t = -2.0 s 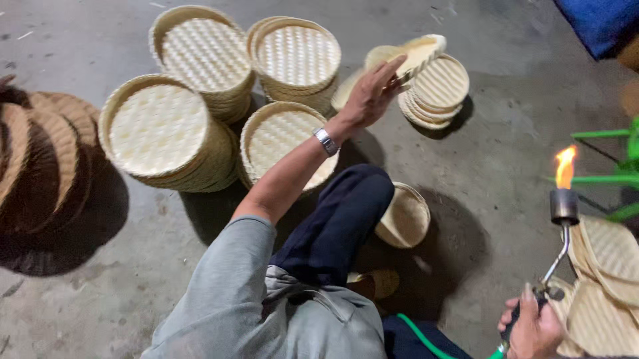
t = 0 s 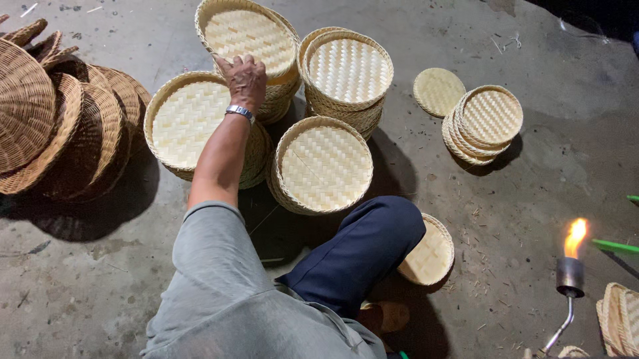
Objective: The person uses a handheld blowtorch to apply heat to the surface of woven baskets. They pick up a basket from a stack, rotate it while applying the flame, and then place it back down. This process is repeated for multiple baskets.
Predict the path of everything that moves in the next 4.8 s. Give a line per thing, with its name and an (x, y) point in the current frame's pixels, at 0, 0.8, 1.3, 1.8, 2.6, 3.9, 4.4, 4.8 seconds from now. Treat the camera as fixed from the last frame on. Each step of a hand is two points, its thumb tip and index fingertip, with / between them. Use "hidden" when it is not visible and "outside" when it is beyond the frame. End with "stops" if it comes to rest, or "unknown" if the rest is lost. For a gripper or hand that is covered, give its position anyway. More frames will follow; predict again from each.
handheld blowtorch with green hose: hidden (551, 315) (543, 305) (535, 286) (528, 309) (537, 309) (555, 328) (547, 338)
large round woven tray: (247, 39) (266, 57) stops
round shallow woven basket: (425, 249) (425, 249) (425, 249) (423, 230) (466, 208) (524, 238) (539, 234) (555, 226)
left hand: (260, 74)/(257, 73) (424, 188)/(427, 184) (397, 210)/(390, 195) (390, 205)/(388, 199) (442, 170)/(441, 167) (480, 176)/(497, 173) (477, 171)/(503, 163) (481, 164)/(502, 158)

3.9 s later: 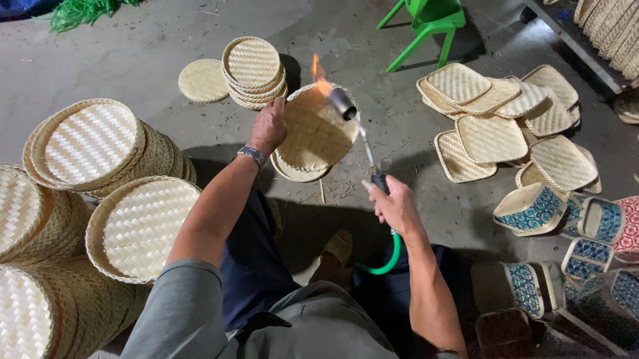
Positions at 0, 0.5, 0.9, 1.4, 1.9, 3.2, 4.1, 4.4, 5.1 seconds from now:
handheld blowtorch with green hose: (368, 155) (384, 154) (390, 162) (387, 171) (360, 183) (436, 122) (369, 154) (350, 172) (358, 167)
round shallow woven basket: (315, 128) (316, 118) (313, 106) (315, 91) (306, 77) (365, 114) (332, 134) (319, 94) (291, 75)
left hand: (278, 115)/(283, 103) (272, 114)/(277, 94) (268, 108)/(271, 92) (270, 104)/(266, 89) (269, 98)/(262, 87) (313, 131)/(314, 118) (302, 117)/(305, 114) (280, 98)/(283, 94) (255, 93)/(255, 85)
right hand: (368, 186)/(374, 194) (377, 186)/(383, 196) (383, 194)/(388, 205) (380, 201)/(384, 209) (361, 215)/(368, 224) (397, 156)/(408, 158) (380, 191)/(383, 206) (360, 204)/(367, 219) (363, 198)/(367, 209)

